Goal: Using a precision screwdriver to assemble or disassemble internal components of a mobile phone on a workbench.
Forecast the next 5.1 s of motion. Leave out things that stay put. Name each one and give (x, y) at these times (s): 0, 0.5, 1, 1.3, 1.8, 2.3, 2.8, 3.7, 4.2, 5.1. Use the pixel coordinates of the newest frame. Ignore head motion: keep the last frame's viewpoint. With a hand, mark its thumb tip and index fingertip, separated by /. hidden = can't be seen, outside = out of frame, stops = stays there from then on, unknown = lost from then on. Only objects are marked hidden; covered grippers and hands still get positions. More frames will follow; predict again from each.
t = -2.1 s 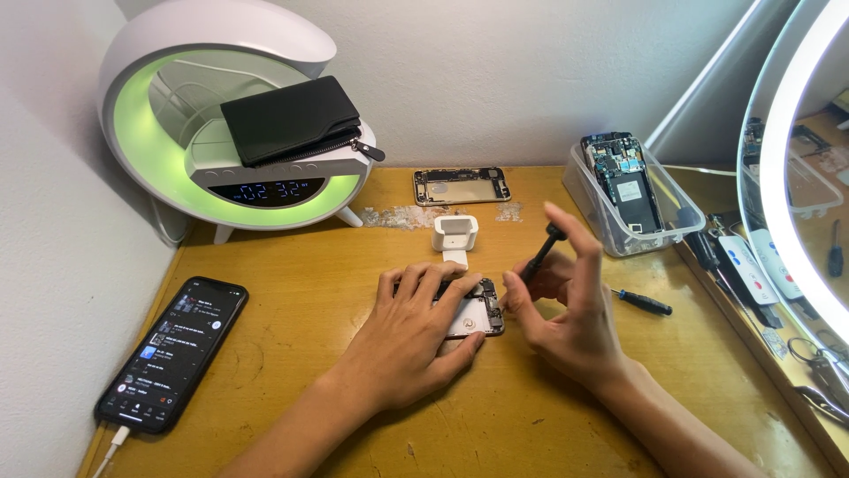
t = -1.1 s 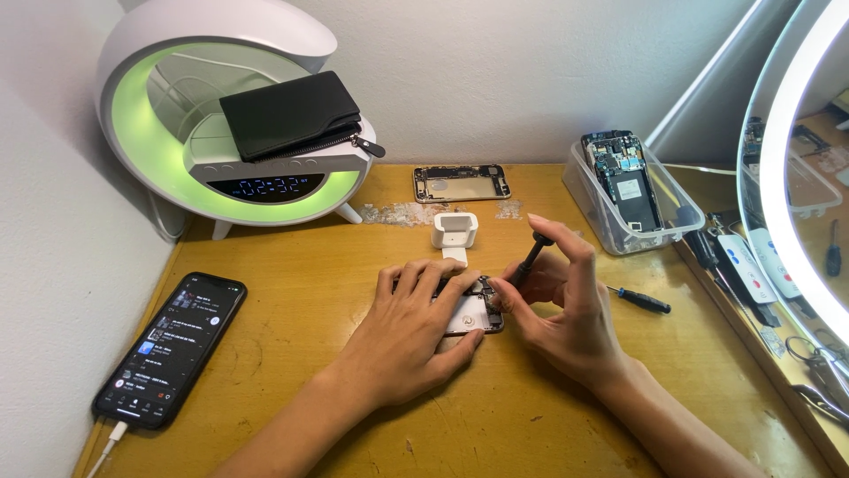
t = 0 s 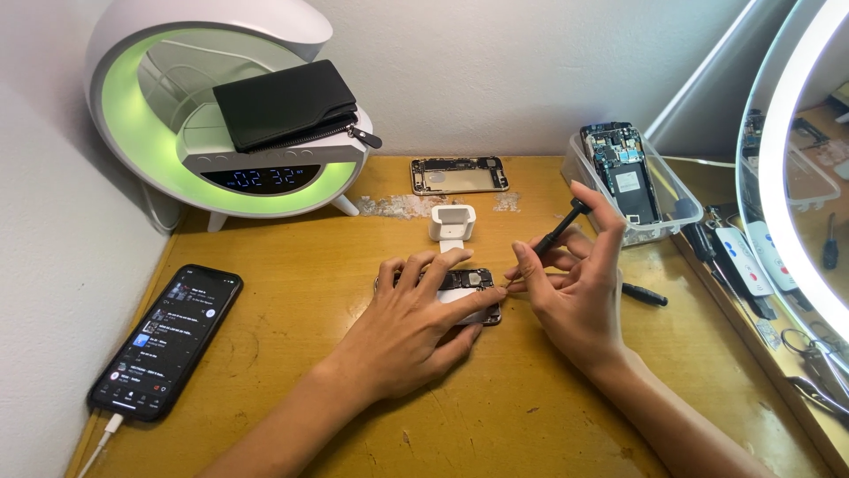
black precision screwdriver: (548, 240) (543, 244) (524, 257) (522, 263) (511, 282) (511, 278) (506, 278) (527, 253) stops
left hand: (480, 334)/(503, 289) (479, 330)/(484, 274) (478, 330)/(476, 277) (478, 330)/(483, 279) (479, 329)/(486, 284) (479, 330)/(482, 280) stops
right hand: (515, 251)/(571, 192) (509, 261)/(565, 198) (490, 287)/(535, 213) (488, 289)/(536, 219) (485, 297)/(517, 253) (484, 293)/(514, 244) (505, 294)/(514, 236) (494, 284)/(542, 206) (491, 286)/(531, 211) (491, 286)/(535, 210)

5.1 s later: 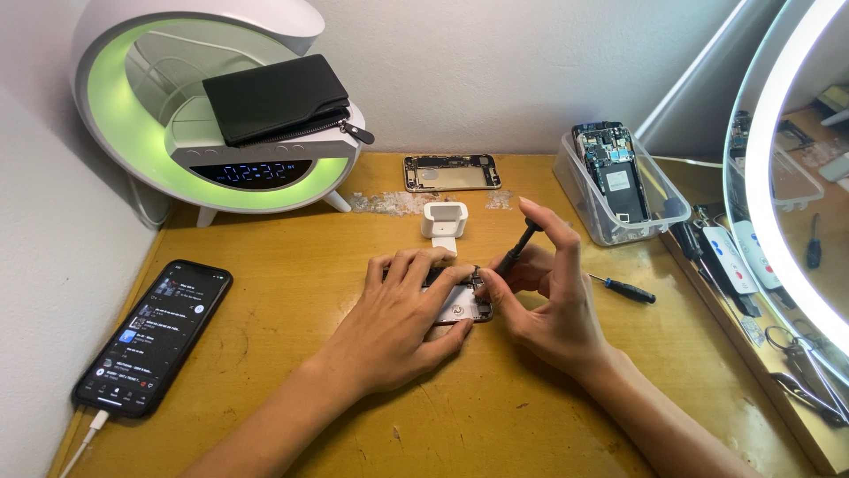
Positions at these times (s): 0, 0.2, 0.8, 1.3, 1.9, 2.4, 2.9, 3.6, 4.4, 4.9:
black precision screwdriver: (512, 254) (510, 254) (498, 270) (504, 264) (493, 275) (499, 269) (507, 263) (504, 264) (512, 270) (508, 272)
right hand: (482, 283)/(525, 207) (481, 283)/(520, 208) (477, 293)/(504, 231) (478, 289)/(514, 221) (473, 296)/(492, 242) (480, 292)/(501, 231) (484, 285)/(517, 222) (482, 286)/(511, 222) (482, 286)/(519, 237) (487, 291)/(506, 235)

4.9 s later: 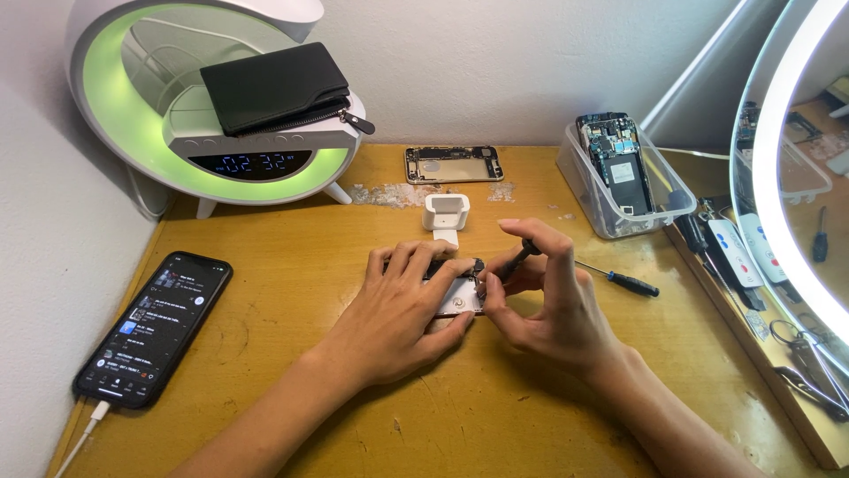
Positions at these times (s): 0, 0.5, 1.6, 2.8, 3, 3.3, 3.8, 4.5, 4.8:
black precision screwdriver: (511, 264) (519, 258) (524, 254) (532, 245) (531, 248) (519, 258) (513, 262) stops
left hand: (470, 320)/(470, 266) (471, 318)/(469, 267) (468, 307)/(459, 282) (482, 311)/(478, 295) stops
right hand: (489, 284)/(508, 227) (486, 276)/(521, 217) (488, 271)/(529, 209) (496, 254)/(545, 197) (493, 262)/(537, 202) (483, 273)/(523, 212) (480, 278)/(517, 217) (483, 278)/(513, 223) (483, 281)/(508, 226)

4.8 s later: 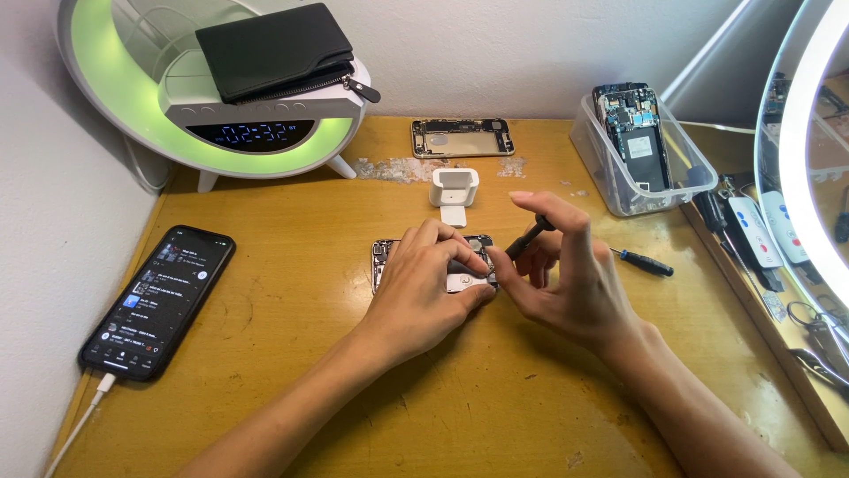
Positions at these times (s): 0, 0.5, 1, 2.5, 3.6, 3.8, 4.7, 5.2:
black precision screwdriver: (521, 243) (523, 244) (541, 232) (575, 210) (531, 246) (537, 239) (528, 251) (520, 258)
left hand: (489, 290)/(486, 273) (490, 290)/(488, 270) (487, 291)/(486, 258) (492, 295)/(496, 263) (483, 298)/(481, 256) stops
right hand: (493, 259)/(522, 201) (497, 258)/(529, 201) (511, 241)/(549, 186) (546, 213)/(589, 166) (503, 250)/(541, 200) (508, 241)/(549, 192) (494, 253)/(538, 211) (496, 258)/(526, 227)

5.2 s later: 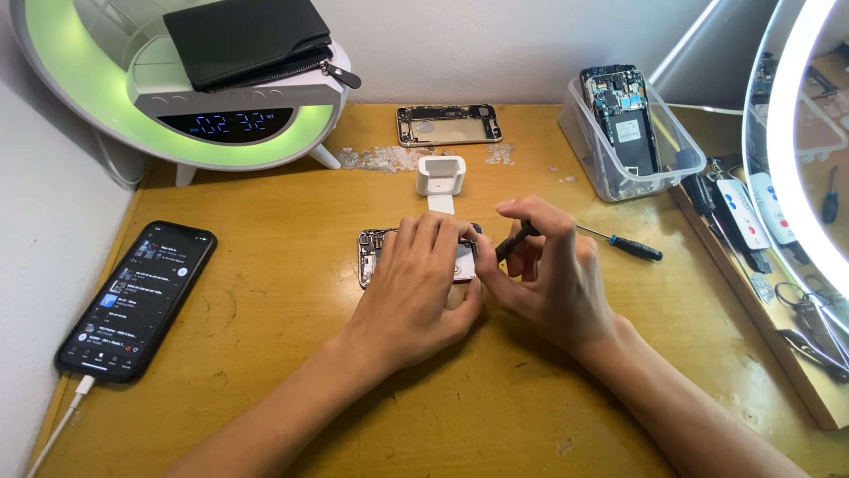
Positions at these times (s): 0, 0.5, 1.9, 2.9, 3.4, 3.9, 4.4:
black precision screwdriver: (508, 244) (502, 247) (541, 213) (542, 207) (547, 204) (542, 205) (553, 199)
left hand: (475, 285)/(471, 243) (474, 288)/(467, 250) (475, 285)/(475, 247) (477, 290)/(493, 258) (474, 286)/(487, 247) (474, 289)/(491, 250) (481, 289)/(489, 254)
right hand: (484, 246)/(513, 213) (471, 252)/(502, 214) (512, 213)/(552, 168) (515, 207)/(548, 163) (521, 204)/(556, 158) (515, 206)/(550, 160) (526, 197)/(563, 155)

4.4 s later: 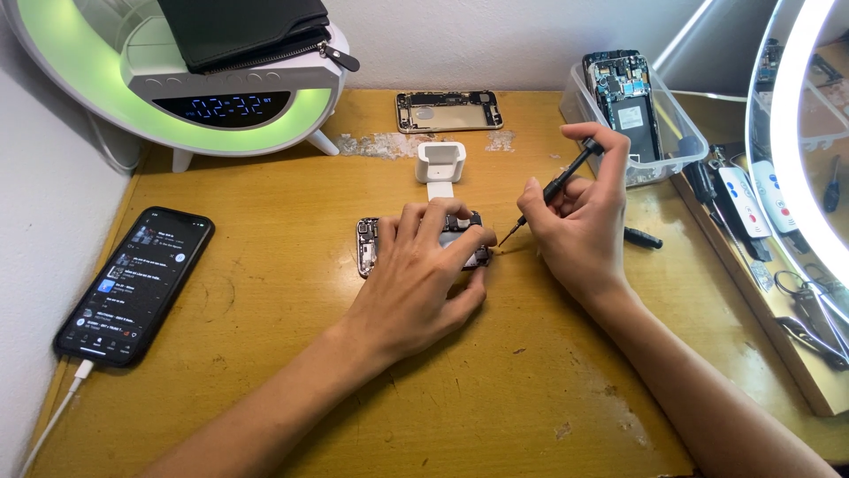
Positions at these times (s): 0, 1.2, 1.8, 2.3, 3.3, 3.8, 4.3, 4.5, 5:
black precision screwdriver: (554, 186) (571, 175) (564, 178) (566, 178) (531, 189) (514, 197) (496, 186) (491, 196) (498, 196)
left hand: (481, 277)/(489, 242) (500, 249)/(490, 244) (500, 257)/(499, 248) (499, 247)/(496, 235) (493, 263)/(467, 197) (497, 264)/(468, 226) stops
right hand: (527, 184)/(565, 141) (551, 164)/(587, 132) (543, 167)/(580, 134) (541, 168)/(577, 133) (495, 195)/(547, 147) (480, 211)/(524, 154) (479, 203)/(487, 150) (459, 206)/(483, 161) (474, 208)/(495, 159)

